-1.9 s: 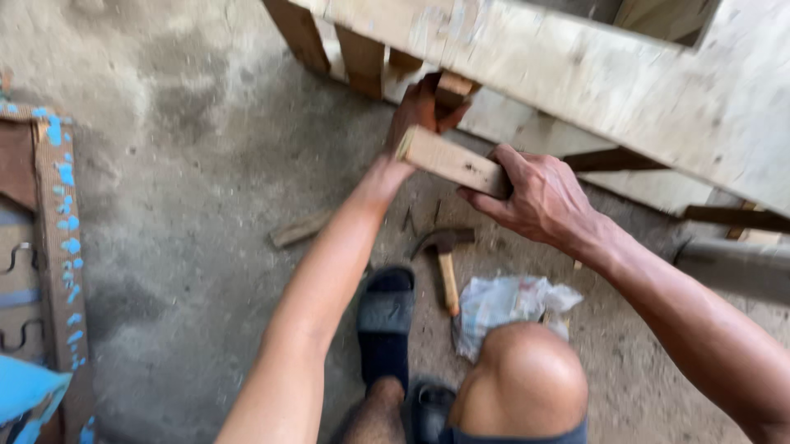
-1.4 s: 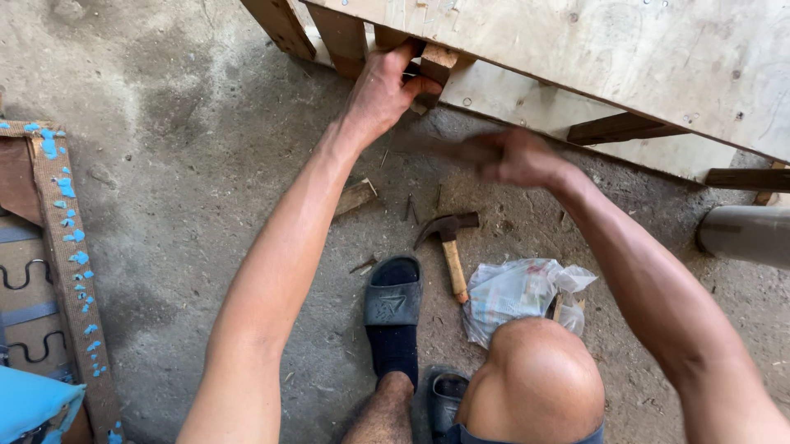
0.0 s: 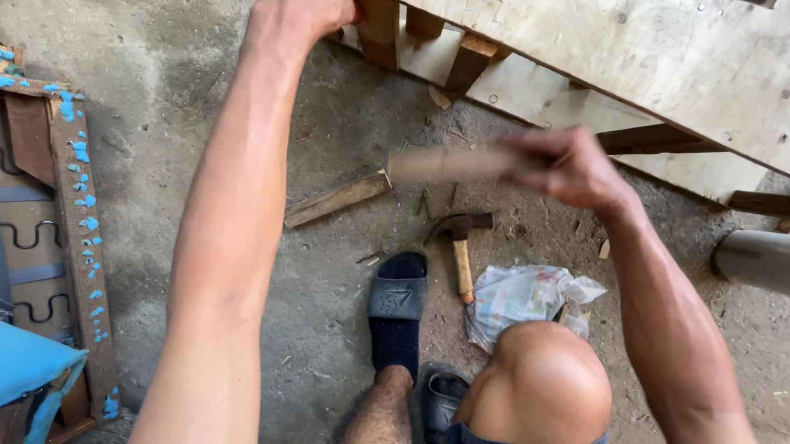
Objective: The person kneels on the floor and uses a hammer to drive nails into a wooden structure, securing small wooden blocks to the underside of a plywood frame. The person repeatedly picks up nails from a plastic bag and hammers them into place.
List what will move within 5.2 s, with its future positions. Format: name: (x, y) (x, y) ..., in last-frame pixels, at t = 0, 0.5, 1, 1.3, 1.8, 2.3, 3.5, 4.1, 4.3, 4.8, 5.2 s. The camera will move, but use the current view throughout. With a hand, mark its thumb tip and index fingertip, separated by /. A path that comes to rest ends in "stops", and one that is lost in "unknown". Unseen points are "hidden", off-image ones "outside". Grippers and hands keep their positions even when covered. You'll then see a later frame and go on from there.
wooden block with dark nail holes: (463, 164) (467, 186) (476, 186) (483, 167) (481, 159) (497, 147) (433, 162) (553, 135) (500, 225) (545, 145) (553, 149)
short wooden support block: (468, 65) (468, 65) (468, 65) (468, 65) (478, 81) (478, 80) (471, 91) (476, 93) stops
right hand: (520, 160)/(508, 131) (514, 177)/(508, 155) (510, 204)/(508, 166) (514, 186)/(511, 151) (521, 152)/(521, 133) (521, 179)/(530, 145) (475, 193)/(461, 183) (532, 224)/(560, 169) (546, 241)/(529, 203) (576, 217)/(564, 175) (581, 216)/(578, 166)

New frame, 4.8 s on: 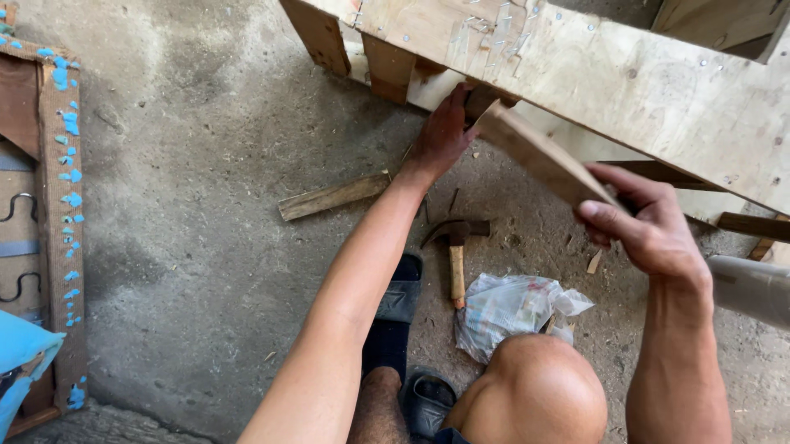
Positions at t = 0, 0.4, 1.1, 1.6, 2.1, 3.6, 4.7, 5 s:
wooden block with dark nail holes: (549, 160) (559, 164) (546, 168) (658, 268) (649, 313) (639, 322) stops
claw hammer with wooden handle: (457, 254) (457, 254) (457, 254) (457, 254) (457, 254) (475, 257) (582, 255) (633, 229)
left hand: (488, 120)/(471, 87) (484, 118)/(472, 86) (492, 129)/(471, 89) (465, 111)/(469, 76) (466, 126)/(471, 97) (429, 211)/(423, 210) (528, 62)/(517, 52) (534, 68)/(539, 61)
right hand: (577, 229)/(565, 190) (582, 228)/(579, 181) (557, 235)/(561, 187) (638, 309)/(668, 291) (622, 343)/(658, 333) (472, 275)/(491, 255) (558, 269)/(558, 258) (614, 246)/(603, 218)

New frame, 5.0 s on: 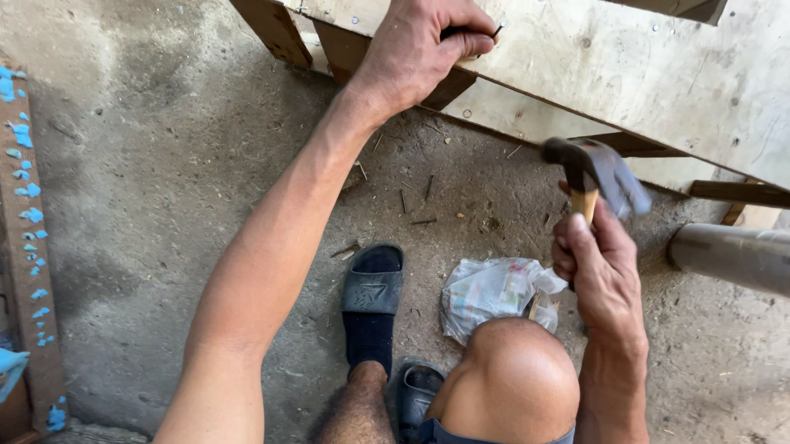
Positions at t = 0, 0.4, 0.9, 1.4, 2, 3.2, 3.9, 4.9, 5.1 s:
claw hammer with wooden handle: (584, 203) (611, 116) (696, 52) (570, 70) hidden outside (661, 79) (626, 123) (630, 124)
dark metal nail: (496, 32) (483, 39) (472, 42) (473, 55) (452, 77) (452, 77) (452, 77) hidden hidden
dark metal nail: (402, 201) (402, 201) (402, 201) (402, 201) (402, 201) (402, 201) (402, 201) (444, 79) (457, 42)
left hand: (486, 45)/(490, 37) (486, 47)/(493, 34) (481, 49)/(484, 45) (480, 44)/(481, 50) (438, 8)/outside (433, 9)/outside (427, 15)/outside (450, 157)/(444, 158) (449, 67)/(442, 47)
right hand: (569, 222)/(560, 196) (597, 147)/(654, 86) (595, 90)/outside (576, 91)/(621, 9) (612, 123)/(664, 44) (542, 129)/(577, 68) (563, 136)/(606, 81) (603, 165)/(673, 108) (602, 159)/(673, 106)

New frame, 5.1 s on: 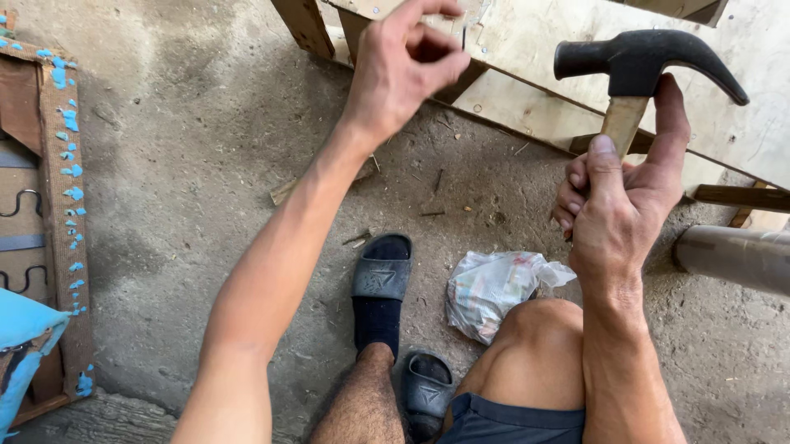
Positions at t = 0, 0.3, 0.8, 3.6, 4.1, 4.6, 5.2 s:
claw hammer with wooden handle: (626, 111) (604, 111) (588, 18) (522, 63) (525, 56) (538, 156) (480, 230)
dark metal nail: (464, 38) (465, 18) (426, 28) hidden hidden hidden hidden
left hand: (456, 59)/(449, 41) (470, 29)/(472, 17) (460, 31)/(464, 20) outside outside unknown
right hand: (599, 143)/(666, 93) (575, 142)/(640, 86) (551, 81)/outside (534, 92)/(548, 42) (518, 96)/(530, 42) (530, 186)/(538, 140) (472, 260)/(496, 223)

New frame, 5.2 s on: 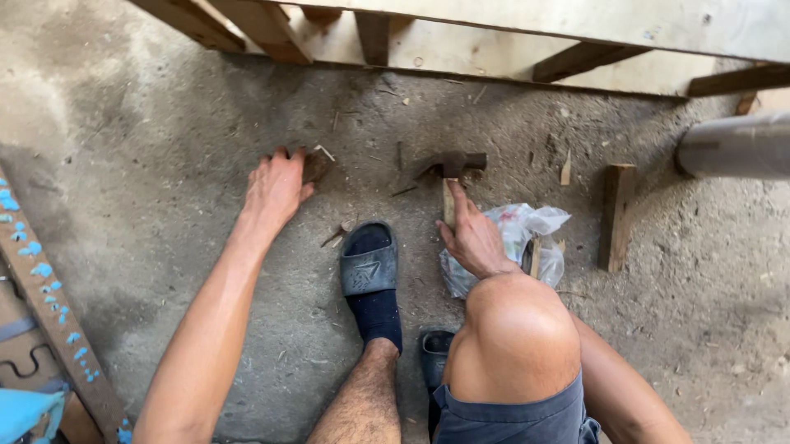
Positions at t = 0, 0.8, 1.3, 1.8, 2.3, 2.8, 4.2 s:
wooden block with dark nail holes: (616, 217) (576, 142) (481, 57) (477, 54) (475, 61) (455, 64) (461, 62)
claw hammer with wooden handle: (451, 187) (435, 184) stops
left hand: (308, 190)/(296, 158) (327, 183)/(317, 152) (340, 183)/(334, 157) (364, 154)/(363, 131) (438, 80)/(443, 39) (452, 86)/(456, 68) (428, 61)/(439, 65)
right hand: (442, 223)/(457, 180) (568, 142)/(597, 140) (469, 45)/(516, 38) (458, 50)/(490, 61) (454, 42)/(494, 35) (469, 44)/(497, 82) (462, 59)/(467, 58)

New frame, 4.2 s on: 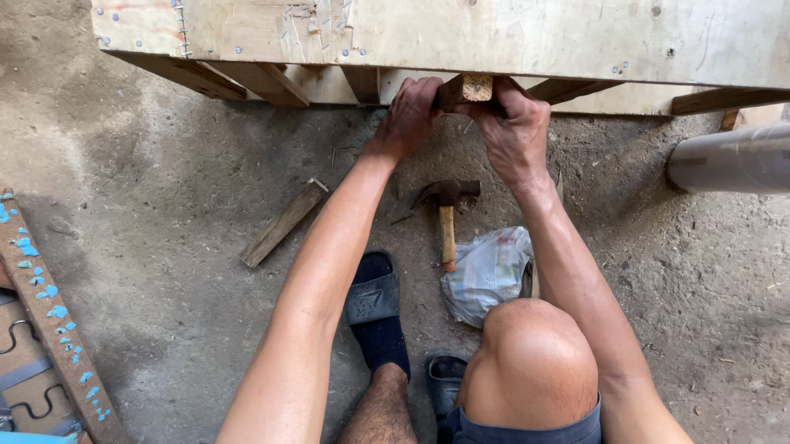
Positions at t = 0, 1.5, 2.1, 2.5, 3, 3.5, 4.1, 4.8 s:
left hand: (433, 94)/(443, 97) (442, 97)/(453, 84) (447, 97)/(456, 87) (453, 101)/(454, 86) (458, 111)/(450, 86) (453, 110)/(448, 91) (456, 105)/(455, 94) (456, 109)/(454, 96)
right hand: (469, 98)/(474, 96) (484, 86)/(476, 95) (470, 93)/(481, 88) (467, 93)/(479, 84) (476, 101)/(479, 91) (474, 97)/(479, 85) (480, 99)/(484, 82) (482, 101)/(486, 86)

